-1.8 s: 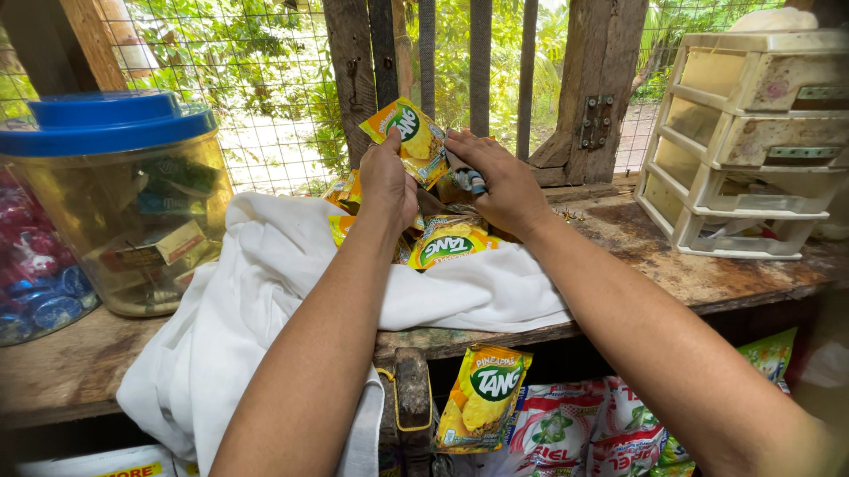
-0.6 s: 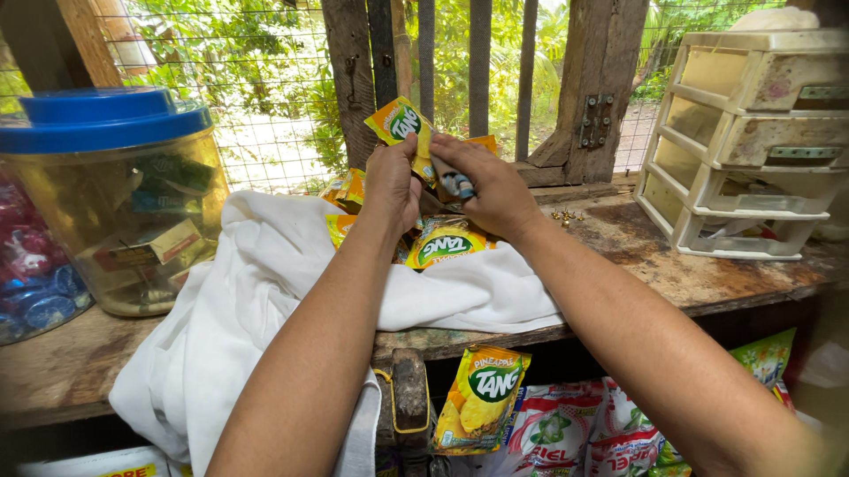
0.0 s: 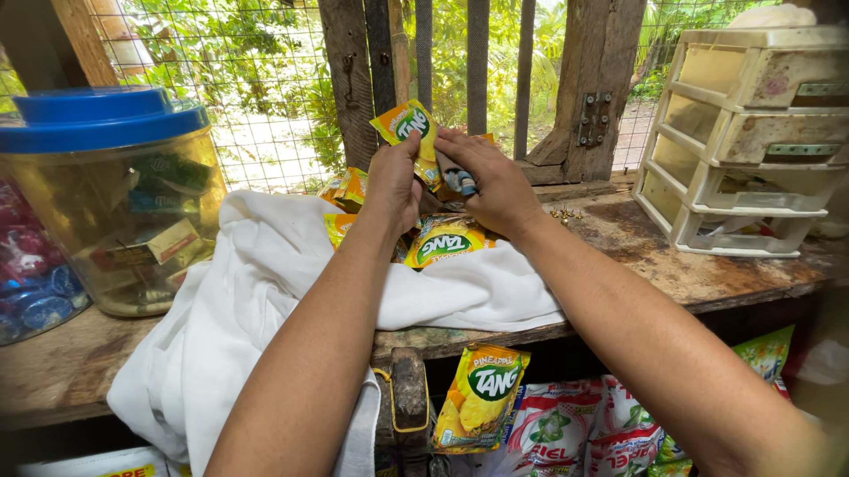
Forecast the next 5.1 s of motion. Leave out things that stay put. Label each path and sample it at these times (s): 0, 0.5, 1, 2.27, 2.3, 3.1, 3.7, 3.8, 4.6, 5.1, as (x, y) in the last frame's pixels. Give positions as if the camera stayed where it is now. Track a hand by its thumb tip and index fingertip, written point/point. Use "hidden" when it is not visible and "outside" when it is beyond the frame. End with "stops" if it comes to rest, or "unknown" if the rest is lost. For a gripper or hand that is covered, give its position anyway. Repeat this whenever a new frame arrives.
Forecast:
yellow Tang pineapple sachet: (413, 135) (415, 134) (418, 133) (425, 138) (425, 141) (436, 171) (440, 171) (433, 176) (434, 179) (442, 171)
left hand: (410, 130)/(424, 130) (410, 127)/(431, 135) (409, 126)/(437, 135) (421, 128)/(447, 134) (420, 128)/(447, 135) (425, 124)/(452, 142) (427, 128)/(458, 148) (424, 125)/(455, 138) (424, 122)/(455, 139) (430, 124)/(461, 148)
right hand: (462, 185)/(434, 137) (455, 190)/(427, 147) (458, 197)/(423, 152) (467, 190)/(433, 138) (468, 190)/(434, 137) (462, 180)/(435, 132) (468, 175)/(443, 129) (471, 194)/(435, 141) (467, 192)/(436, 138) (474, 173)/(442, 129)

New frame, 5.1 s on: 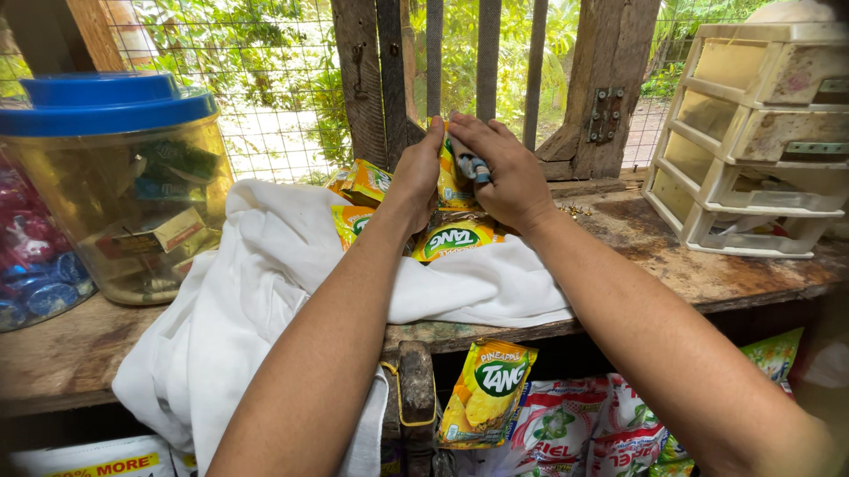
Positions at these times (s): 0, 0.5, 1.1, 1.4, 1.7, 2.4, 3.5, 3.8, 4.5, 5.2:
yellow Tang pineapple sachet: (448, 166) (446, 154) (428, 133) (425, 123) (422, 132) (405, 123) (423, 132) (422, 126) (437, 145) (439, 154)
small grey and blue patterned cloth: (471, 164) (474, 163) (459, 179) (454, 182) (461, 171) (453, 189) (462, 171) (449, 185) (465, 172) (463, 170)
left hand: (437, 118)/(468, 143) (440, 119)/(457, 143) (412, 118)/(442, 127) (414, 118)/(442, 132) (406, 115)/(436, 120) (401, 115)/(423, 122) (406, 113)/(440, 119) (408, 117)/(440, 129) (417, 115)/(453, 127) (422, 117)/(460, 128)
right hand: (480, 168)/(449, 123) (486, 171)/(452, 122) (475, 188)/(437, 139) (469, 188)/(433, 141) (473, 184)/(441, 134) (464, 198)/(423, 151) (469, 182)/(440, 132) (462, 195)/(423, 146) (465, 178)/(445, 129) (456, 173)/(442, 128)

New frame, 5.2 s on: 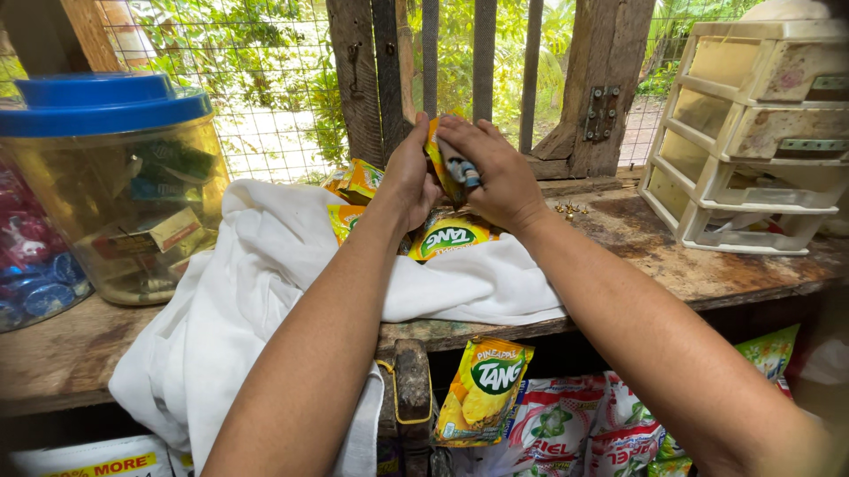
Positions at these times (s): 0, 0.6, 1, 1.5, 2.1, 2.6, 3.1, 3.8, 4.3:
yellow Tang pineapple sachet: (436, 154) (434, 148) (443, 146) (429, 130) (418, 123) (407, 122) (419, 125) (432, 126) (438, 153)
left hand: (419, 117)/(458, 127) (418, 116)/(456, 127) (416, 114)/(458, 122) (413, 116)/(446, 122) (429, 119)/(444, 123) (424, 126)/(427, 122) (416, 118)/(431, 121) (417, 117)/(451, 129) (425, 115)/(455, 140)
right hand: (453, 173)/(438, 127) (460, 175)/(439, 129) (471, 169)/(453, 121) (473, 180)/(443, 130) (469, 188)/(435, 142) (471, 180)/(440, 135) (471, 175)/(446, 123) (468, 184)/(434, 134) (476, 173)/(440, 122)

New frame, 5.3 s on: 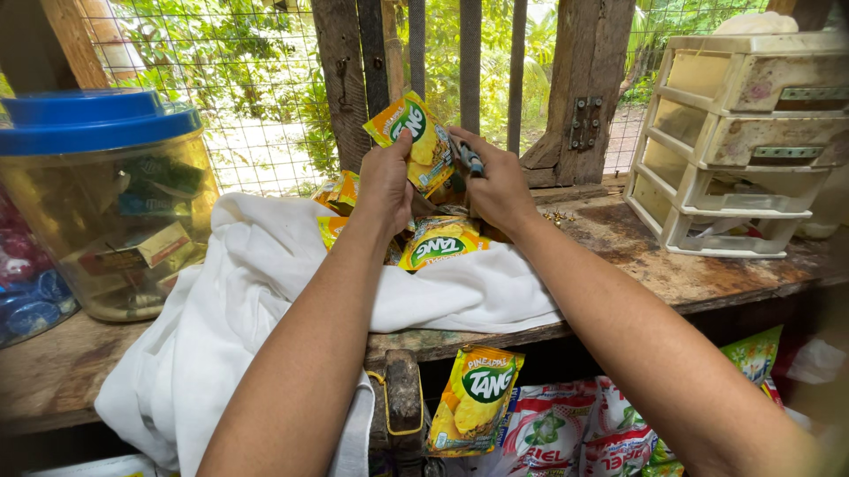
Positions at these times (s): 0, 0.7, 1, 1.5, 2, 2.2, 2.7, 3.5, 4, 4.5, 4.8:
yellow Tang pineapple sachet: (415, 140) (421, 161) (420, 156) (421, 149) (426, 148) (429, 148) (402, 134) (469, 120) (500, 153) (494, 183) (467, 166)
small grey and blue patterned cloth: (468, 159) (464, 176) (459, 175) (456, 180) (460, 177) (473, 166) (447, 189) (503, 203) stops
left hand: (405, 128)/(419, 128) (405, 141)/(429, 151) (409, 155)/(420, 160) (414, 143)/(438, 153) (429, 151)/(447, 164) (423, 143)/(438, 154) (397, 124)/(405, 150) (454, 140)/(432, 126) (476, 161)/(478, 179) (467, 167)/(469, 175) (442, 152)/(445, 161)
right hand: (471, 173)/(453, 128) (464, 185)/(454, 156) (453, 184)/(445, 134) (445, 194)/(432, 148) (457, 186)/(434, 137) (457, 186)/(462, 141) (430, 211)/(436, 148) (492, 124)/(482, 126) (546, 156)/(542, 160) (576, 200)/(581, 199) (575, 217)/(582, 216)

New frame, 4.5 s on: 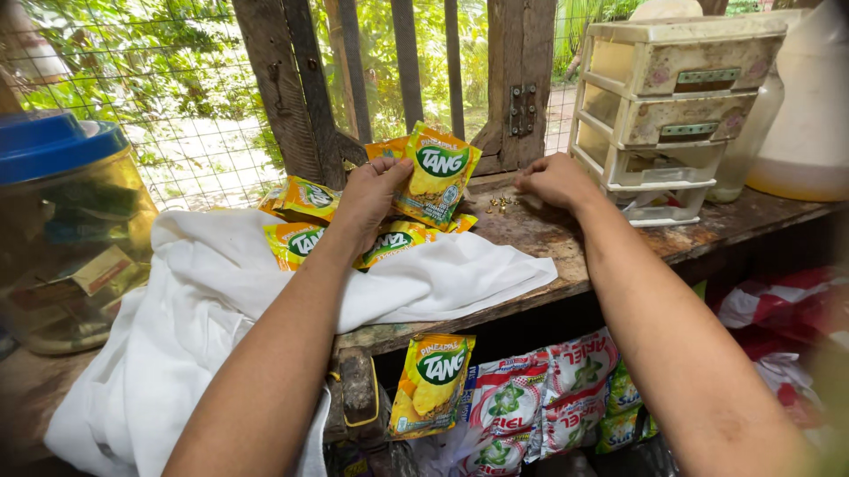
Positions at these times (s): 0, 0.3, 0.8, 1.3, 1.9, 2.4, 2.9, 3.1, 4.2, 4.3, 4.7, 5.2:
yellow Tang pineapple sachet: (436, 175) (409, 160) (407, 165) (406, 170) (389, 177) (399, 181) (398, 188) (401, 195) (389, 168) (390, 168) (392, 166) (395, 163)
yellow Tang pineapple sachet: (394, 242) (394, 242) (394, 242) (394, 242) (394, 242) (394, 242) (394, 242) (394, 242) (396, 229) (398, 229) (409, 230) (410, 235)
left hand: (408, 161)/(412, 169) (382, 148)/(387, 156) (379, 151)/(371, 131) (378, 135)/(374, 128) (371, 133)/(370, 123) (382, 137)/(379, 130) (382, 160)/(380, 153) (377, 165)/(375, 161) (355, 147)/(352, 139) (356, 147)/(353, 139) (359, 146)/(356, 138) (374, 145)/(361, 130)
right hand: (519, 183)/(526, 182) (520, 200)/(527, 199) (431, 99)/(435, 97) (432, 112)/(435, 109) (402, 140)/(392, 130) (397, 140)/(393, 133) (389, 168)/(391, 158) (388, 181)/(388, 185) (412, 283)/(383, 265) (416, 285)/(394, 277) (461, 266)/(448, 263) (509, 187)/(509, 180)

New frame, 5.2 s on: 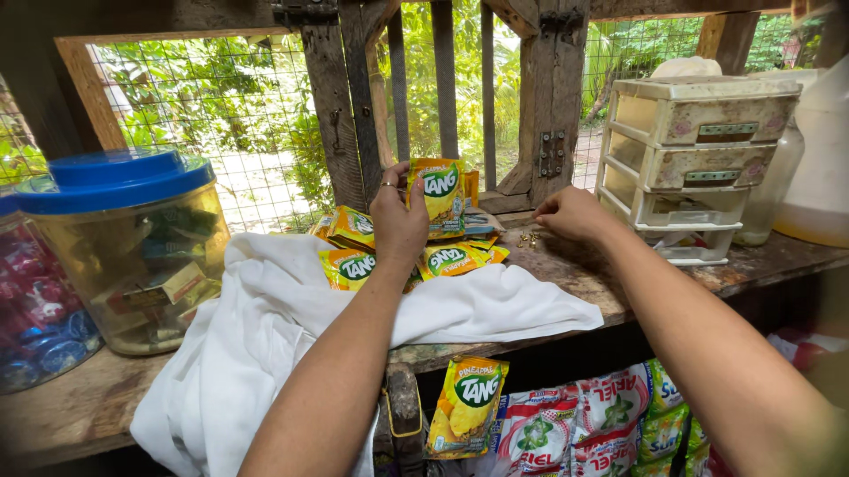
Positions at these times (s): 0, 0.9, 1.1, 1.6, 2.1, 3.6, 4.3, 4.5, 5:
yellow Tang pineapple sachet: (438, 196) (444, 200) (433, 203) (432, 212) (435, 212) (440, 217) stops
right hand: (539, 221)/(538, 215) (459, 142)/(463, 140) (440, 160)/(448, 160) (424, 178)/(430, 170) (430, 177)/(435, 175) stops

